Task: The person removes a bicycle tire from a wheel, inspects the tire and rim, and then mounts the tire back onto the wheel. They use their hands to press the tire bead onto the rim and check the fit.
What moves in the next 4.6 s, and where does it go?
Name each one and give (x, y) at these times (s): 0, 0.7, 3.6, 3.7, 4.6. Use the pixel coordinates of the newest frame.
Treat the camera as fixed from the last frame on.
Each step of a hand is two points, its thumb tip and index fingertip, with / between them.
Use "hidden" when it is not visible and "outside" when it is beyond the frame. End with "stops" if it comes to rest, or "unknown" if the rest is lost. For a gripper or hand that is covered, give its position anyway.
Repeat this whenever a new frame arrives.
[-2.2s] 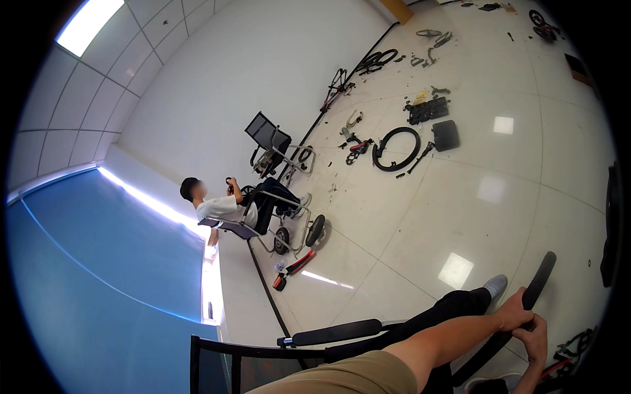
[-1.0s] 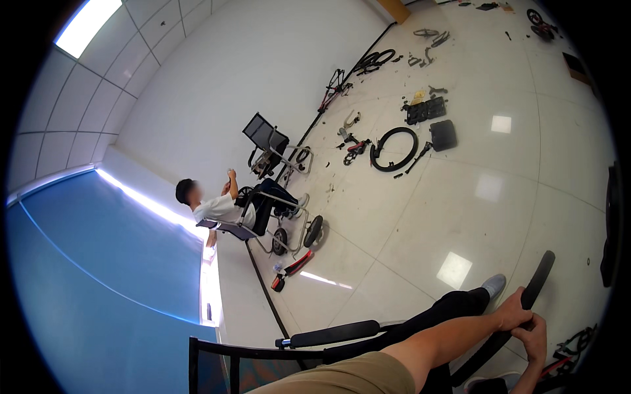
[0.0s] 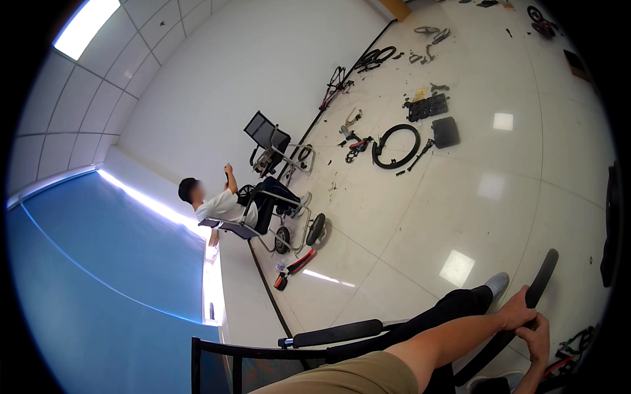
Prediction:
black bicycle wheel with tire: (511, 327) (549, 325) hidden hidden hidden
left hand: (532, 311)/(531, 295) (454, 284)/(458, 265) (375, 326)/(377, 308) (374, 326)/(377, 307) (333, 321)/(332, 311)
right hand: (520, 331)/(523, 318) (582, 317)/(580, 326) unknown

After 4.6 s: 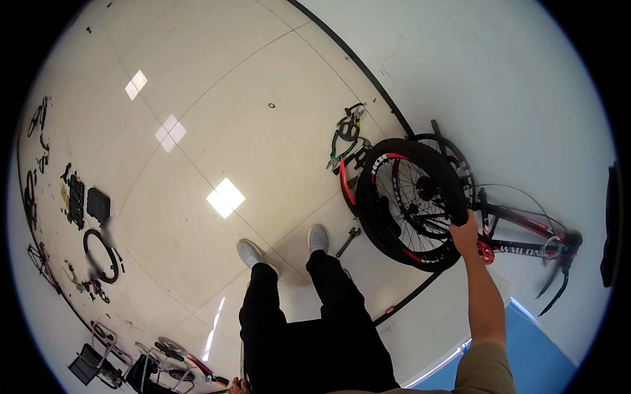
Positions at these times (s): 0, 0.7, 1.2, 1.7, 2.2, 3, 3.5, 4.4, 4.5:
left hand: (245, 381)/(238, 377) (265, 381)/(242, 376) (258, 367)/(250, 365) (85, 349)/(75, 345) (151, 355)/(161, 352) (150, 378)/(155, 375) (161, 382)/(162, 378) outside outside
right hand: (454, 223)/(463, 213) (462, 224)/(481, 211) (368, 195)/(379, 184) (101, 212)/(125, 205) (75, 346)/(89, 345) (79, 274)/(84, 267) (88, 330)/(90, 327) (109, 362)/(111, 359) (115, 370)/(117, 367)

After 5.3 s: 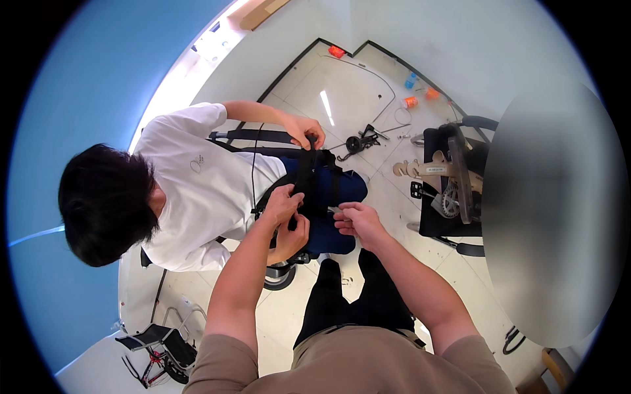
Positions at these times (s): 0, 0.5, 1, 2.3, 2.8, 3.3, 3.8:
black fabric strap: (306, 171) (284, 217) (275, 239) (313, 243) (304, 281) (299, 287) (293, 279)
left hand: (302, 195)/(298, 199) (288, 234)/(301, 220) (296, 225)/(300, 222) (318, 246)/(317, 242) (312, 246)/(315, 241) (299, 265)/(304, 264) (299, 265)/(302, 254)
right hand: (345, 208)/(339, 206) (301, 200)/(302, 202) (301, 228)/(303, 232) (368, 214)/(363, 215) (336, 280)/(330, 274) (318, 306)/(334, 302) (315, 316)/(310, 312)

